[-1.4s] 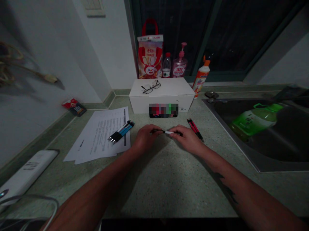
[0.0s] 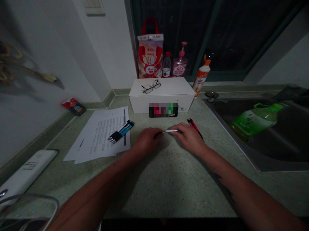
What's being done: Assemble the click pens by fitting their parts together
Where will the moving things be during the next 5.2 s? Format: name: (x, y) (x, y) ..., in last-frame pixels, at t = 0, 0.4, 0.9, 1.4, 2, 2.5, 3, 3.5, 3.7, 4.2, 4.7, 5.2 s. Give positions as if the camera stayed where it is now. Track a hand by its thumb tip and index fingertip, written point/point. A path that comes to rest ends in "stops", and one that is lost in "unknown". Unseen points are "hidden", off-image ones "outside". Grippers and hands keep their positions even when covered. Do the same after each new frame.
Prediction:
white pen barrel with black clicker: (173, 131) (178, 126) (174, 134) (171, 132) stops
black pen grip section: (158, 133) (153, 131) (152, 130) (152, 131) (159, 135) (157, 134) (158, 136) (161, 136) (164, 137) (165, 131) stops
thin white ink refill: (164, 132) (164, 128) (162, 126) (163, 126) (167, 134) (167, 133) (172, 139) (172, 139) stops
left hand: (161, 135)/(163, 135) (155, 130)/(157, 132) (153, 129)/(155, 131) (154, 130)/(156, 131) (162, 135)/(163, 135) (160, 134)/(163, 135) (160, 138)/(161, 139) (165, 138)/(166, 132) (168, 140)/(169, 134) (161, 132)/(162, 132) stops
right hand: (173, 132)/(170, 131) (180, 126)/(176, 126) (176, 134)/(171, 134) (172, 132)/(169, 131) (169, 135)/(166, 133) (174, 133)/(171, 135) (175, 138)/(173, 139) (169, 141)/(166, 137) (167, 142)/(166, 142) (171, 132)/(172, 137) (169, 133)/(169, 133) (168, 134)/(166, 133)

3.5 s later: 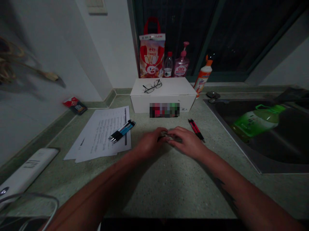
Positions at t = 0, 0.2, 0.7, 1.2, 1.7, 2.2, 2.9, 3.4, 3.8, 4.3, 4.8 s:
black pen grip section: (162, 136) (165, 137) (166, 131) (166, 131) (166, 132) (172, 136) (169, 134) (168, 132) stops
left hand: (166, 138)/(167, 132) (169, 140)/(170, 134) (162, 132)/(163, 132) (163, 132)/(163, 132) (163, 133)/(163, 134) (157, 135)/(158, 136) (163, 134)/(163, 135) (164, 133)/(163, 133) stops
right hand: (170, 141)/(167, 137) (168, 142)/(167, 142) (172, 132)/(173, 137) (170, 133)/(170, 134) (170, 134)/(167, 133) (170, 139)/(168, 137) (172, 137)/(170, 135) (171, 135)/(170, 134) stops

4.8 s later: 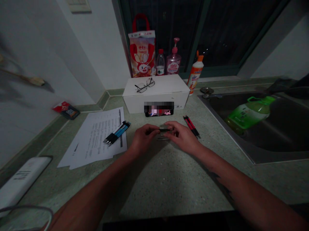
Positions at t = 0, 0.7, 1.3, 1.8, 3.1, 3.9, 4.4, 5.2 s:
white pen barrel with black clicker: (165, 130) (165, 130) (165, 130) (165, 130) (166, 133) (173, 124) stops
black pen grip section: (164, 130) (169, 144) (169, 148) stops
thin white ink refill: (166, 139) (166, 139) (166, 139) (166, 139) (166, 139) (168, 139) (162, 124) (166, 118)
left hand: (158, 131)/(159, 131) (163, 143)/(164, 143) (157, 138)/(158, 140) (159, 139)/(159, 141) (157, 132)/(159, 132) (158, 136)/(159, 138) (151, 126)/(154, 127) (170, 151)/(169, 148)
right hand: (166, 133)/(165, 130) (170, 136)/(170, 138) (174, 138)/(173, 140) (171, 139)/(171, 141) (168, 134)/(165, 133) (173, 126)/(170, 123) (177, 125)/(170, 123) (174, 126)/(166, 118)

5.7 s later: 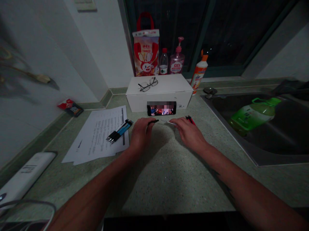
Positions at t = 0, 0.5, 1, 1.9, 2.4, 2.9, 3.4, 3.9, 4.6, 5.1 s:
white pen barrel with black clicker: (173, 124) (171, 126) (170, 131) (171, 131) (171, 131) (171, 131) (171, 131) (177, 126) (176, 123) (181, 118)
black pen grip section: (153, 122) (158, 125) (160, 131) (161, 130) (161, 130) (161, 130) (162, 130) (163, 130) (164, 131) (178, 131)
left hand: (151, 123)/(155, 121) (155, 126)/(159, 125) (159, 131)/(162, 131) (158, 129)/(159, 129) (159, 130)/(160, 130) (159, 130)/(159, 130) (159, 130)/(160, 131) (161, 132)/(161, 131) (163, 134)/(162, 133) (164, 135)/(164, 133)
right hand: (177, 126)/(168, 122) (178, 130)/(166, 126) (171, 132)/(164, 131) (171, 131)/(165, 131) (171, 131)/(165, 130) (171, 132)/(165, 131) (171, 131)/(165, 131) (176, 120)/(179, 117) (177, 118)/(176, 110) (180, 117)/(179, 109)

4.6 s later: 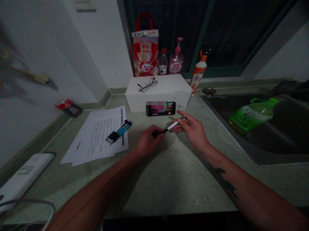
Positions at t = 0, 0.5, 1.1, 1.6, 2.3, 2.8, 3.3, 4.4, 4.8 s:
white pen barrel with black clicker: (175, 123) (180, 118) (195, 121) stops
black pen grip section: (163, 132) (178, 131) hidden hidden (201, 131) stops
blue pen barrel with black clicker: hidden hidden hidden (135, 125) (165, 128) (165, 127) (170, 130) (169, 132) (168, 133)
left hand: (163, 135)/(162, 134) (164, 135)/(163, 133) (141, 122)/(142, 119) (133, 125)/(135, 125) (156, 131)/(158, 127) (152, 128)/(155, 128) (154, 127)/(157, 130) (159, 132)/(158, 134) (161, 134)/(161, 135)
right hand: (177, 119)/(176, 111) (179, 118)/(178, 110) (196, 122)/(196, 120) (187, 122)/(186, 121) (172, 127)/(172, 128) (174, 125)/(174, 126) (169, 132)/(165, 131) (169, 133)/(165, 132) (169, 134)/(164, 133)

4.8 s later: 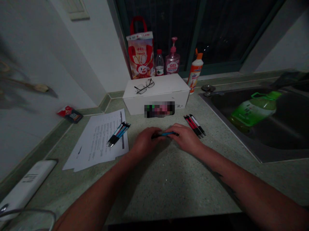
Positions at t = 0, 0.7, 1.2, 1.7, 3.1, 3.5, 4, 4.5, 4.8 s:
black pen grip with ink refill: (156, 136) (156, 136) (156, 135) (155, 133) (153, 130) (154, 130) (156, 131) (161, 135) (159, 135)
left hand: (160, 136)/(161, 136) (160, 136)/(162, 138) (161, 136)/(163, 136) (158, 134)/(161, 135) (151, 130)/(153, 132) (152, 131)/(154, 133) (154, 132)/(156, 133) (160, 137)/(163, 134) (158, 135)/(159, 134)
right hand: (168, 135)/(163, 134) (167, 135)/(164, 134) (168, 134)/(165, 132) (168, 131)/(168, 129) (174, 132)/(172, 131) (171, 136)/(170, 135) (171, 136)/(169, 134) (168, 134)/(169, 136) (173, 131)/(172, 134)

